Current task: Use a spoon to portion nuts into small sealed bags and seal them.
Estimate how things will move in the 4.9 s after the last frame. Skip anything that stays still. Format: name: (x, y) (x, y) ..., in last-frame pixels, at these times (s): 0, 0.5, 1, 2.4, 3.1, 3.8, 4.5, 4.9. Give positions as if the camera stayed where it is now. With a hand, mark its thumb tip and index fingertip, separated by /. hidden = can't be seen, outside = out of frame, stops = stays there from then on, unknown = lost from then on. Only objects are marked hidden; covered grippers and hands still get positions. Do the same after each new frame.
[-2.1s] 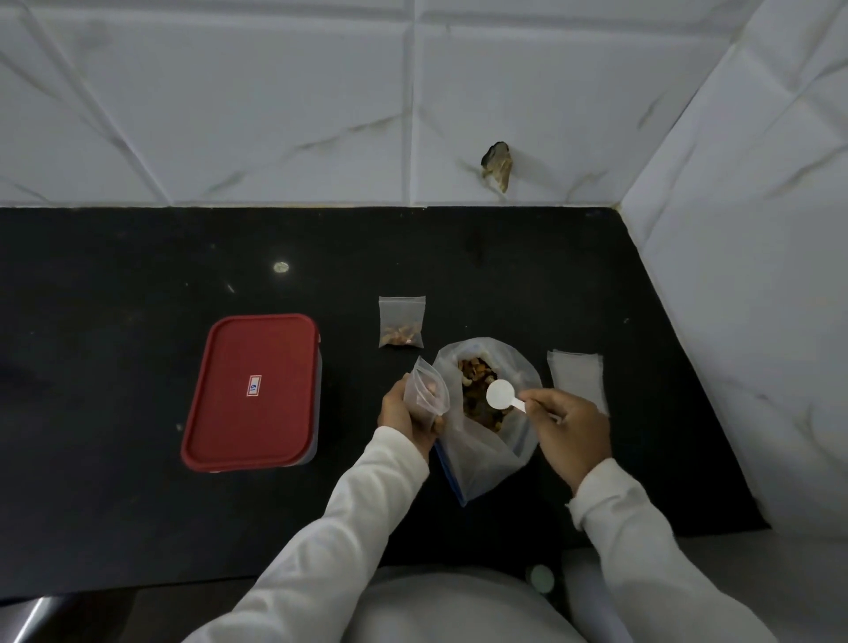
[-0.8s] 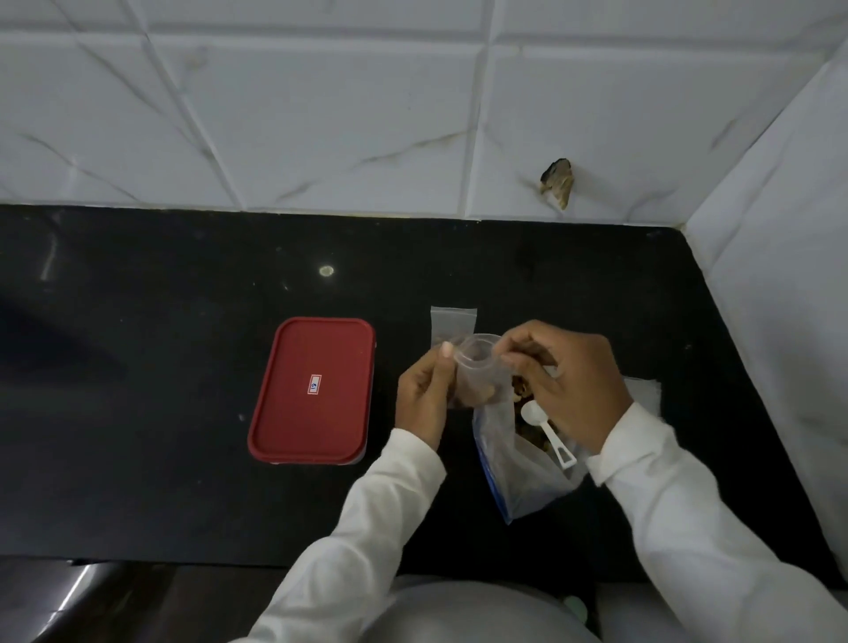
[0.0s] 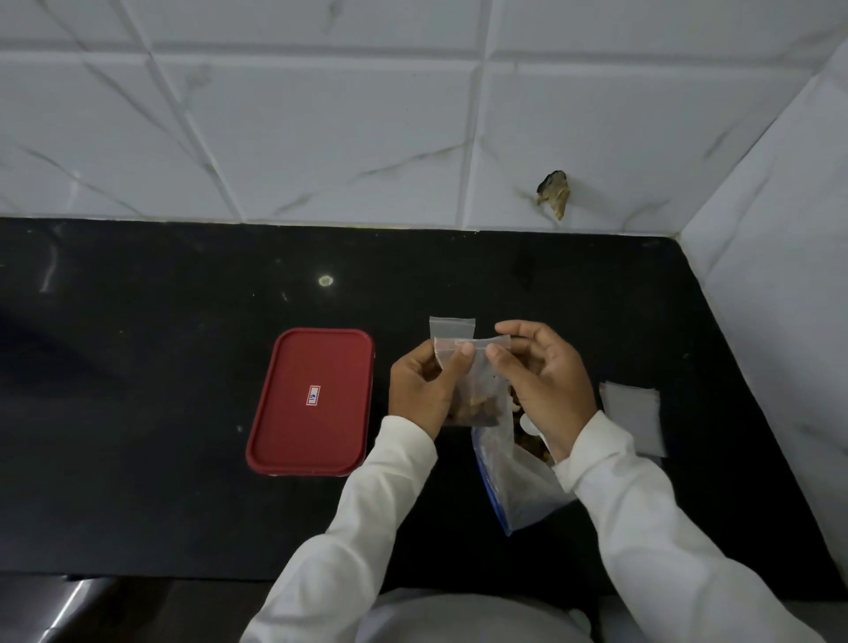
small clear zip bag: (474, 382) (472, 391) (472, 391) (472, 395) (460, 349) (449, 356) stops
left hand: (469, 351)/(474, 347) (474, 361)/(474, 359) (468, 362)/(470, 361) (468, 369)/(467, 370) (444, 338)/(443, 338) (432, 354)/(434, 350) (627, 383)/(634, 371) (672, 430)/(642, 396)
right hand: (491, 349)/(499, 325) (483, 359)/(508, 336) (492, 360)/(520, 343) (486, 358)/(477, 373) (475, 339)/(477, 338) (469, 352)/(475, 357) (643, 422)/(644, 411) (648, 442)/(657, 422)

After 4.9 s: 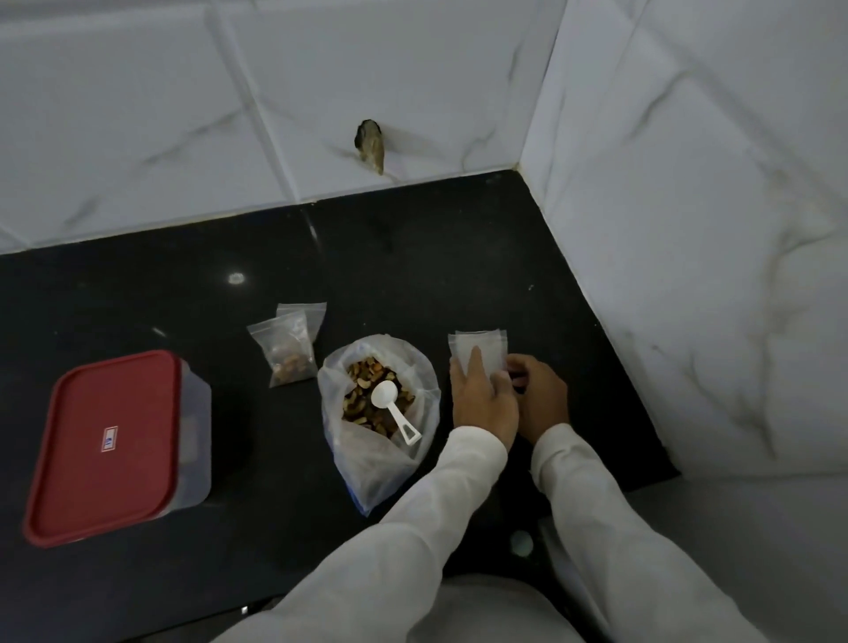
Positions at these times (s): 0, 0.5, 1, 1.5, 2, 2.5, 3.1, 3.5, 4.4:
small clear zip bag: (480, 358) (477, 358) (491, 350) (443, 366) (300, 399) (247, 397) (282, 393) (290, 395) (296, 418)
left hand: (500, 371)/(477, 342) (493, 362)/(471, 344) (502, 362)/(482, 341) (405, 365)/(418, 350) (278, 374)/(287, 380) (235, 394)/(238, 392) (256, 405)/(246, 401) (257, 402)/(249, 401) (288, 380)/(320, 385)
right hand: (497, 383)/(505, 360) (496, 373)/(501, 362) (510, 365)/(509, 359) (480, 340)/(478, 337) (298, 395)/(300, 393) (227, 404)/(238, 391) (295, 394)/(301, 390) (292, 392)/(292, 358) (253, 410)/(254, 374)

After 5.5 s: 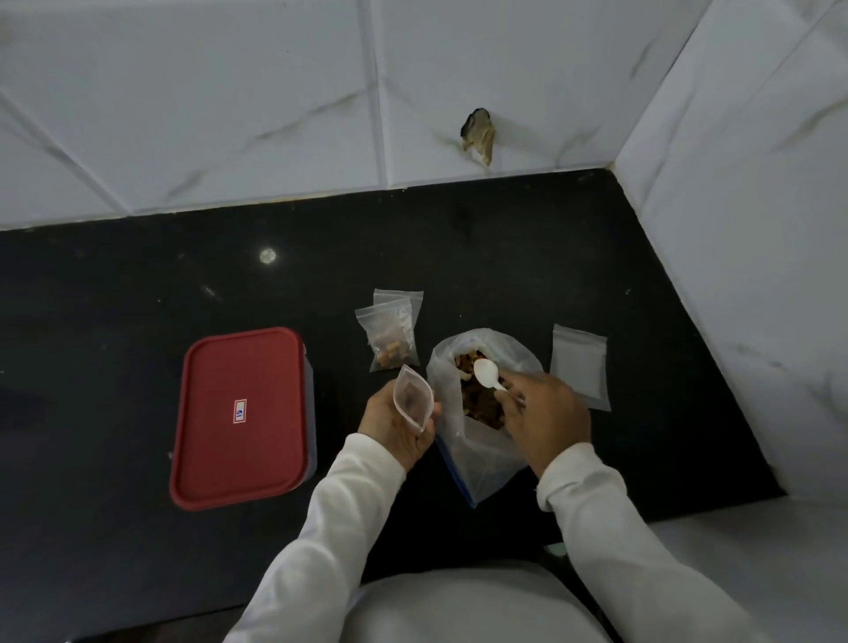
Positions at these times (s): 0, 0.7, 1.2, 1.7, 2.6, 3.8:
white plastic measuring spoon: (496, 383) (487, 371) (479, 390) (513, 385) (443, 405) (506, 394)
left hand: (413, 389)/(423, 384) (421, 371)/(441, 381) (420, 373)/(438, 382) (416, 380)/(434, 387) (409, 378)/(439, 385) (408, 380)/(429, 381)
right hand: (498, 392)/(502, 377) (488, 377)/(488, 364) (484, 390)/(474, 385) (526, 393)/(512, 381) (458, 426)/(446, 400) (514, 399)/(507, 388)

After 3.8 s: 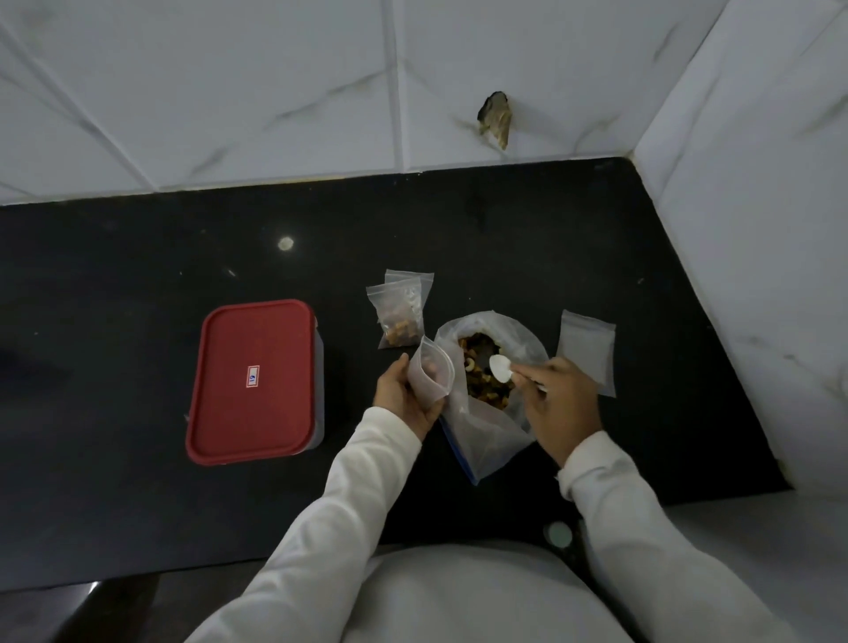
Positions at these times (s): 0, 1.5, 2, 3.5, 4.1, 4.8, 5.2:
white plastic measuring spoon: (510, 373) (515, 354) (454, 370) (509, 369) (498, 381) (486, 390) (518, 374)
right hand: (517, 379)/(512, 368) (530, 358)/(520, 347) (468, 371)/(461, 357) (521, 393)/(509, 372) (509, 381)/(499, 374) (493, 384)/(484, 383) (532, 376)/(522, 368)

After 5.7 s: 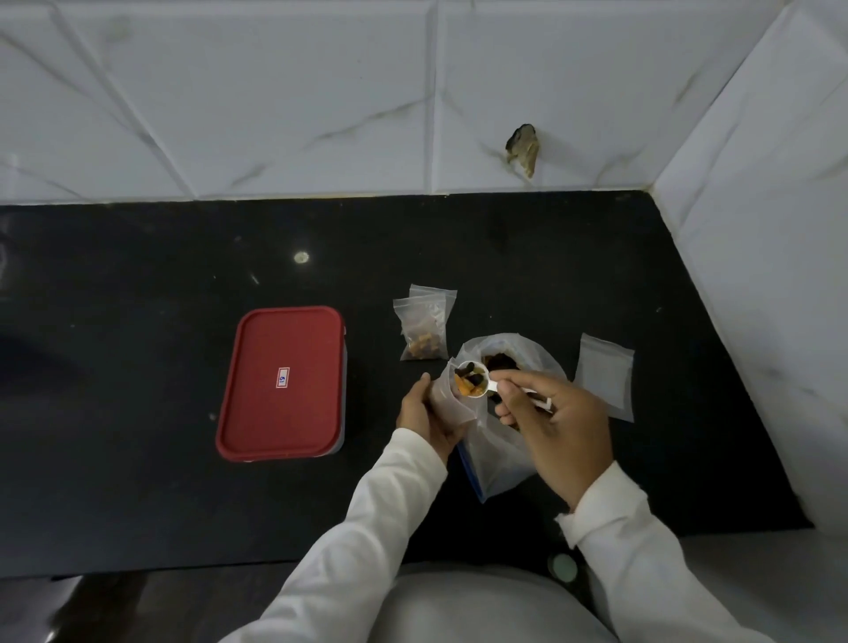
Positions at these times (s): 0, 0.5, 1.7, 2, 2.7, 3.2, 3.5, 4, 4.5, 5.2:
white plastic measuring spoon: (489, 384) (466, 386) (518, 402) (519, 404) stops
small clear zip bag: (452, 398) (447, 394) (450, 383) (443, 372) (456, 360) (460, 370) (465, 366) (462, 363) (455, 365) (445, 354)
left hand: (434, 375)/(452, 383) (434, 374)/(455, 382) (428, 368)/(447, 372) (412, 362)/(433, 362) (453, 328)/(454, 324) (467, 339)/(463, 340) (469, 332)/(461, 335) (451, 330)/(452, 338) (432, 331)/(441, 335) (423, 337)/(425, 334)
right hand: (506, 384)/(495, 373) (486, 408)/(478, 396) (488, 391)/(495, 361) (470, 373)/(470, 370) (478, 322)/(484, 298) (473, 333)/(492, 307) (479, 329)/(501, 311) (483, 328)/(506, 317) (484, 332)/(479, 331) (465, 329)/(461, 334)

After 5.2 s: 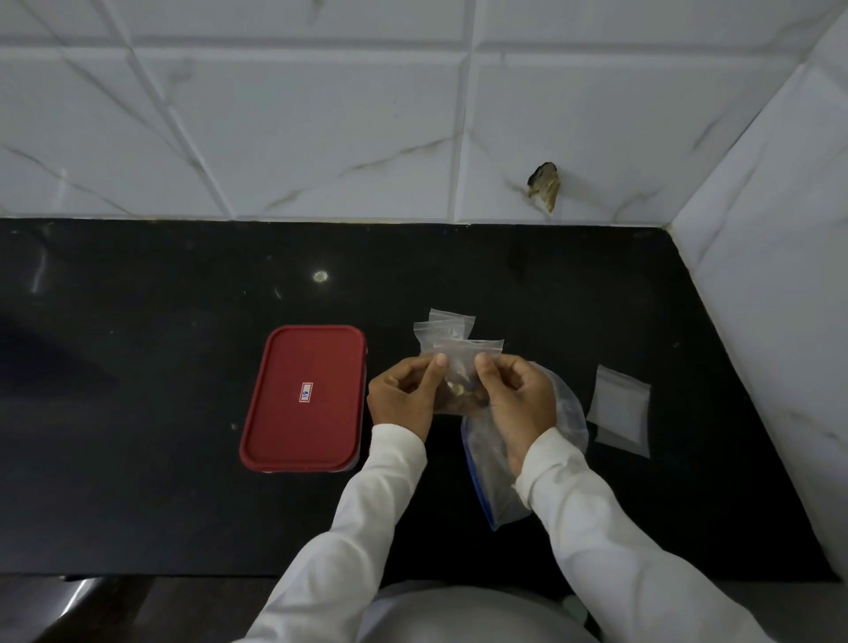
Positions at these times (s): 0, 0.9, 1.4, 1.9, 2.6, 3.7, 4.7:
small clear zip bag: (464, 378) (442, 364) stops
small clear zip bag: (620, 410) (620, 410) (620, 410) (620, 410) (620, 410) (524, 389) (453, 395)
left hand: (443, 360)/(445, 358) (418, 350)/(423, 347) (425, 372)/(412, 353) (536, 369)/(542, 360) (646, 407)/(624, 372) (542, 347)/(532, 349) (446, 380)/(449, 380)
right hand: (484, 354)/(480, 359) (461, 343)/(466, 344) (505, 340)/(505, 335) (601, 403)/(597, 401) (635, 423)/(644, 409) (584, 415)/(589, 408) (459, 395)/(453, 383)

